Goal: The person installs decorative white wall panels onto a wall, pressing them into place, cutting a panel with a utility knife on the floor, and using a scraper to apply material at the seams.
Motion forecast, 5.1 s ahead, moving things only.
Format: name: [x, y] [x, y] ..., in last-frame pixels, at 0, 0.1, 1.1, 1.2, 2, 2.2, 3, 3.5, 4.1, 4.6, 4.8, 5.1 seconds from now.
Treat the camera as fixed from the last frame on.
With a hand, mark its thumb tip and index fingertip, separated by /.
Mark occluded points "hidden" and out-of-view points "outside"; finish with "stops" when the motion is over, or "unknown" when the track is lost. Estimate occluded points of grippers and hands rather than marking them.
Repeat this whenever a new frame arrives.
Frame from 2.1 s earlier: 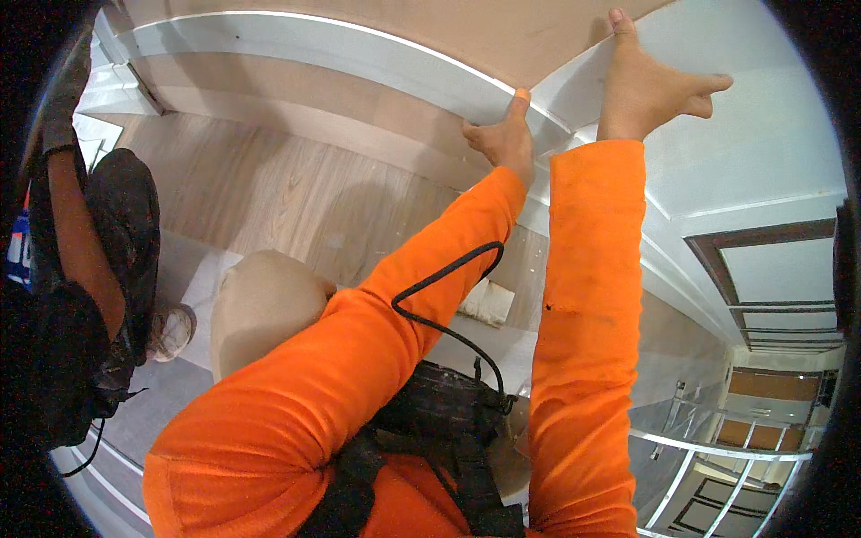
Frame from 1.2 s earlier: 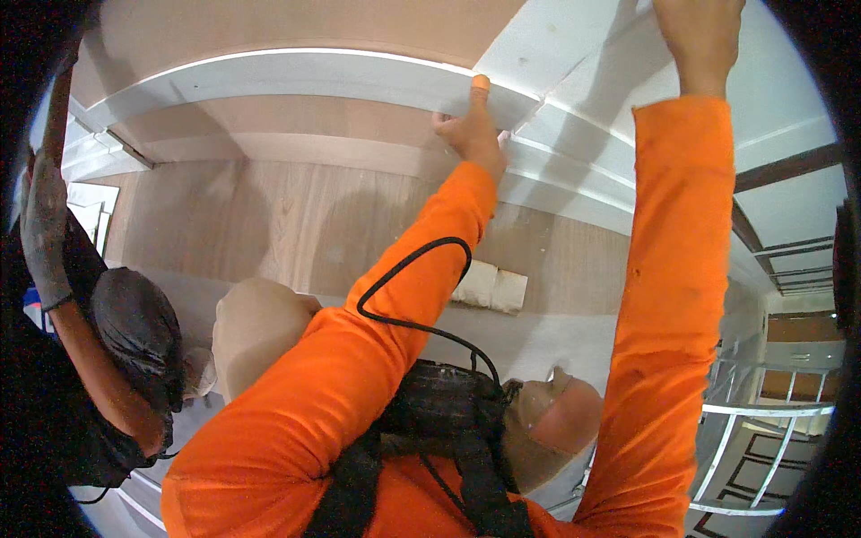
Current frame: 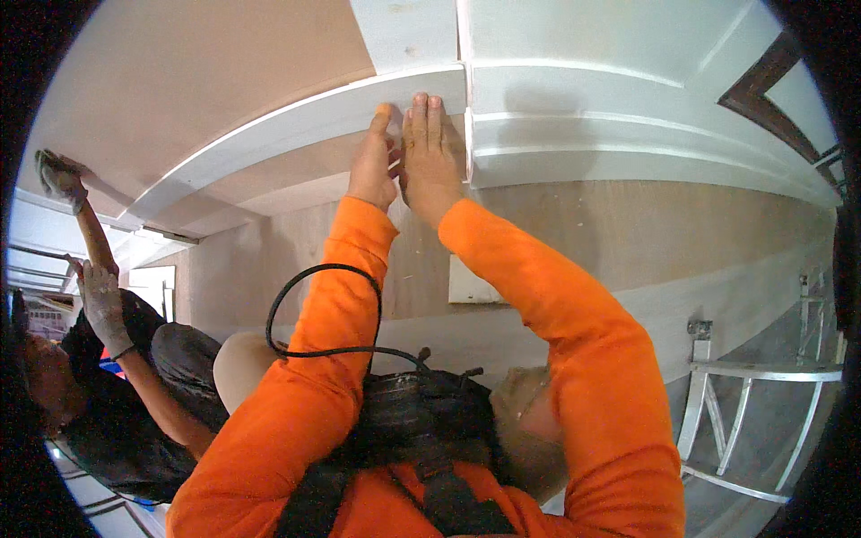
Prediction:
long white panel strip: [408, 27] [408, 27] [408, 27] [408, 27] [408, 27] [408, 27] [408, 27] [408, 27] [408, 27] [408, 27] [408, 27] outside
left hand: [385, 107]/[394, 125] [379, 124]/[367, 126] [416, 109]/[431, 69] [419, 111]/[430, 70] [436, 119]/[434, 73] [437, 114]/[434, 78] [421, 105]/[415, 73] [394, 107]/[388, 90] [375, 83]/[372, 80] outside outside outside
right hand: [410, 157]/[415, 111] [401, 156]/[409, 112] [459, 121]/[456, 121] [458, 109]/[450, 114] [473, 107]/[454, 101] [477, 111]/[459, 105] [473, 115]/[451, 109] [470, 115]/[454, 118] [465, 113]/[455, 116] [447, 107]/[438, 111] stops

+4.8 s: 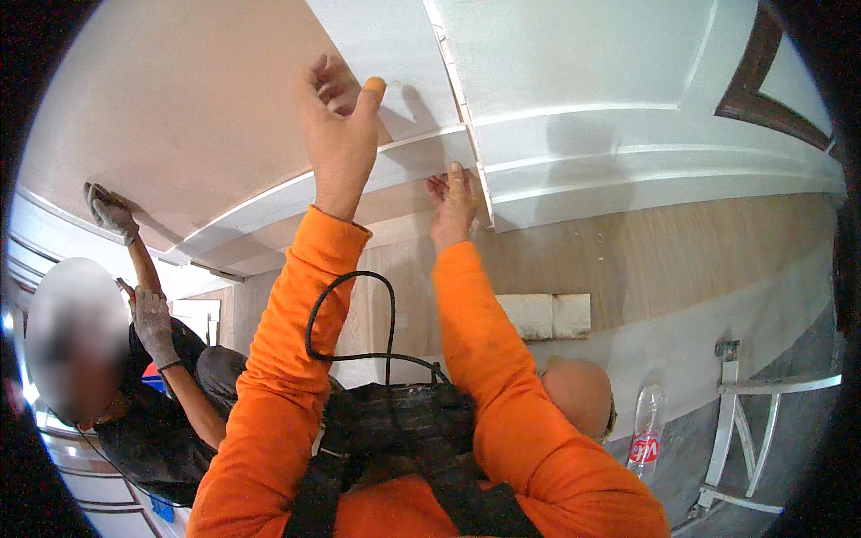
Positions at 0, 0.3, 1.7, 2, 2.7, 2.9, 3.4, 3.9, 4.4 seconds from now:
long white panel strip: [381, 40] [381, 44] [156, 155] [352, 268] [429, 345] stops
left hand: [382, 84]/[336, 63] [398, 81]/[351, 67] [96, 99]/[84, 98] [370, 199]/[382, 206] [405, 168]/[420, 189] [404, 133]/[423, 153] [399, 132]/[416, 139] [399, 135]/[419, 143] [389, 153]/[418, 162]
right hand: [455, 165]/[451, 168] [457, 163]/[454, 167] [458, 164]/[456, 165] [465, 157]/[464, 163] [485, 173]/[491, 165] [472, 179]/[483, 167] [476, 177]/[483, 162] [476, 177]/[479, 160] [483, 169]/[478, 163]

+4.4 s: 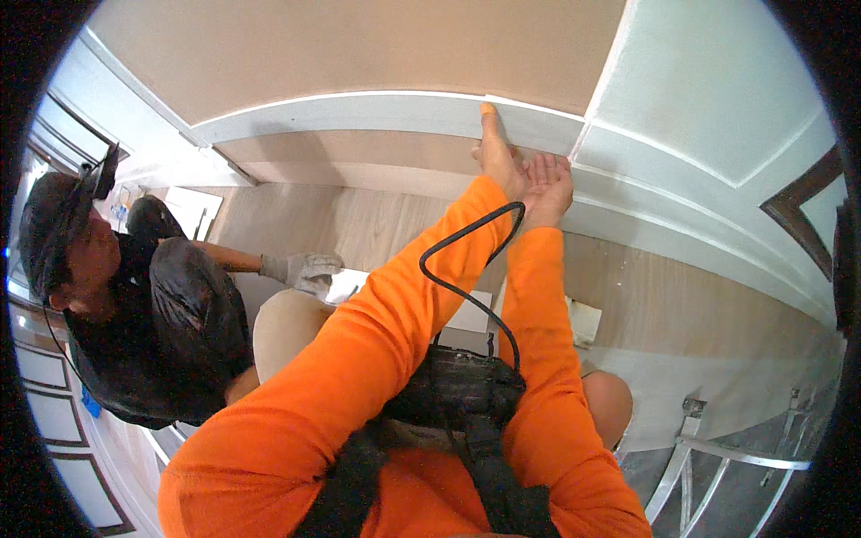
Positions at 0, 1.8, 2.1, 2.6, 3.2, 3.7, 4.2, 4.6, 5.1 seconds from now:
small white panel offcut: hidden [531, 113] [535, 102] [550, 108] [537, 172] [422, 284] [397, 331] [351, 0] [328, 30]
worn cream sanding block: [579, 320] [579, 320] [579, 320] [579, 320] [579, 320] [541, 291] [638, 329] hidden hidden
left hand: [493, 111]/[506, 131] [495, 97]/[501, 112] [505, 107]/[501, 119] [526, 99]/[528, 93] [510, 94]/[503, 97] [423, 293]/[409, 283] [391, 332]/[389, 329] [319, 36]/[329, 15] [226, 150]/[199, 60]
right hand: [565, 164]/[561, 156] [587, 151]/[571, 139] [584, 151]/[565, 141] [574, 153]/[564, 144] [560, 266]/[564, 257] [537, 333]/[532, 285] [601, 300]/[609, 273] outside [363, 9]/[363, 9]

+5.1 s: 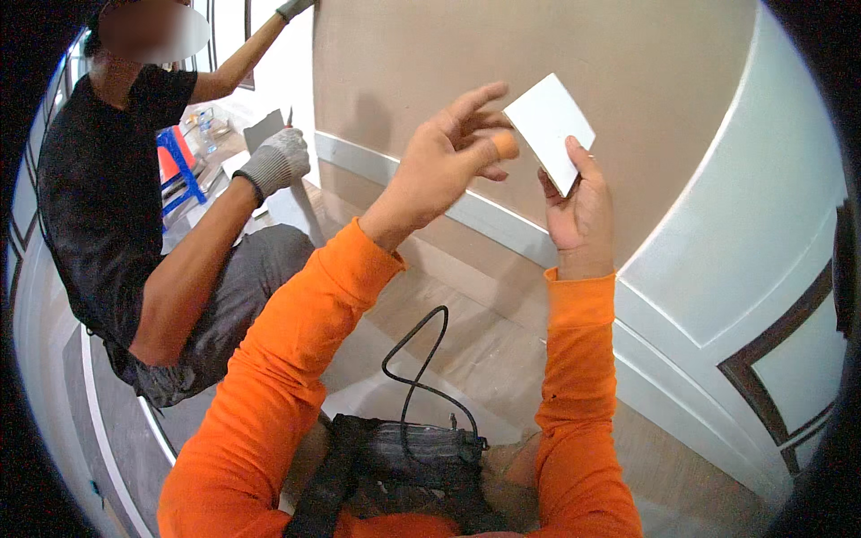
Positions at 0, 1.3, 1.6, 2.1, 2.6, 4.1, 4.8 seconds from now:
long white panel strip: [285, 188] [285, 188] [285, 188] [285, 188] [285, 188] [285, 188] [286, 294]
small white panel offcut: [550, 132] [415, 126] [371, 160] [390, 157] [289, 268] [420, 324] [484, 409]
red utility knife: [289, 122] [289, 122] [289, 122] [289, 122] hidden [550, 298] [406, 438]
left hand: [518, 145]/[501, 90] [297, 164]/[285, 155] [251, 189]/[236, 193] [303, 126]/[305, 122] [237, 143]/[203, 135] [547, 256]/[533, 269] [309, 312]/[325, 310]
right hand: [576, 136]/[567, 134] [434, 121]/[429, 116] [393, 149]/[378, 143] [406, 138]/[383, 134] [290, 245]/[282, 250] [451, 300]/[442, 297] [488, 391]/[490, 383]

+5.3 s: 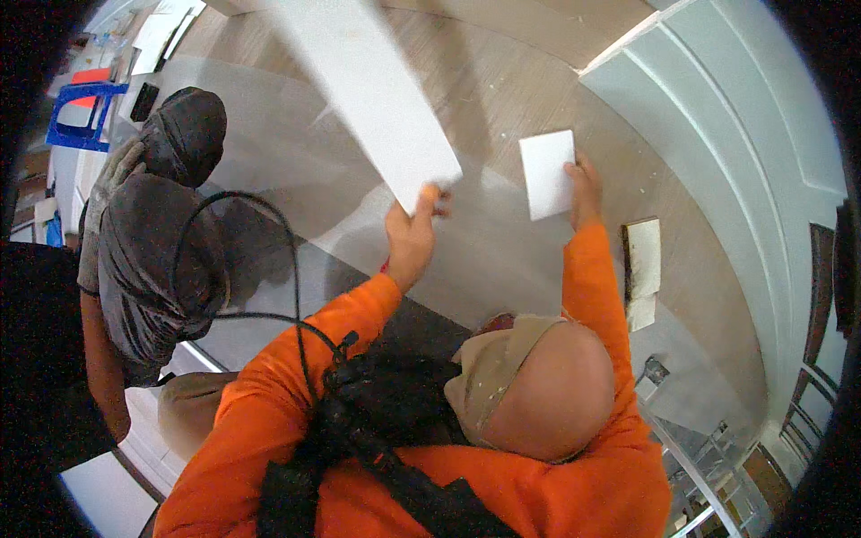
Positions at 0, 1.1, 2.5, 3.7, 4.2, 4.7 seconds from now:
long white panel strip: [370, 94] [538, 164] [537, 178] stops
small white panel offcut: [548, 174] [464, 140] [477, 175] stops
red utility knife: [392, 254] [392, 254] [397, 259] [545, 193] [531, 189] [523, 182]
left hand: [428, 187]/[435, 185] [428, 176]/[425, 150] [448, 205]/[464, 151] [481, 200]/[497, 153] [500, 210]/[511, 162] [495, 204]/[505, 159]
right hand: [566, 166]/[564, 155] [472, 166]/[468, 120] [404, 276]/[387, 266] [534, 209]/[547, 191] [532, 198]/[541, 177] [519, 192]/[531, 165]

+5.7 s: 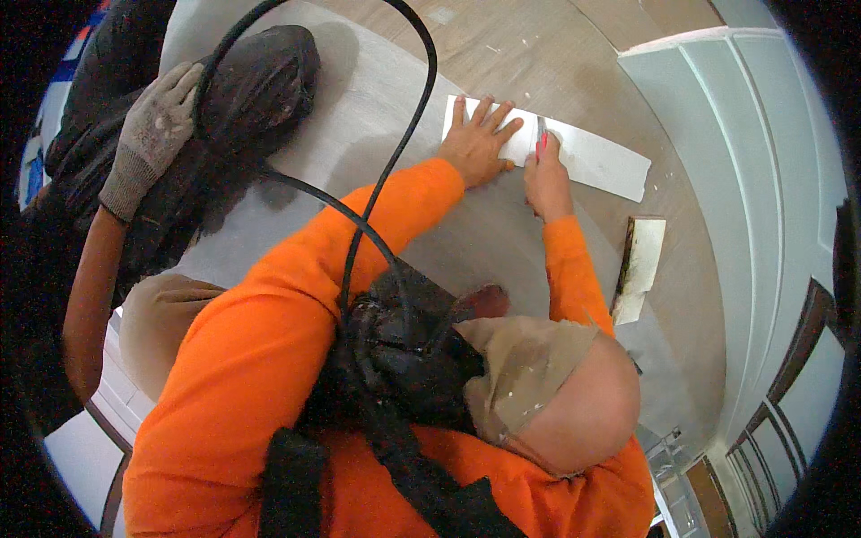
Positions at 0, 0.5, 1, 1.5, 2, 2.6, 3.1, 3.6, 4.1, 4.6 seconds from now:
red utility knife: [541, 147] [535, 148] [536, 153] [553, 156] [542, 149] [542, 149] [537, 185] [556, 178] [538, 146] [534, 183]
right hand: [533, 156]/[548, 136] [527, 157]/[540, 138] [525, 166]/[542, 147] [540, 159]/[553, 145] [534, 150]/[542, 141] [536, 143]/[542, 145] [532, 183]/[537, 183] [547, 174]/[551, 173] [535, 142]/[542, 140] [531, 180]/[538, 179]

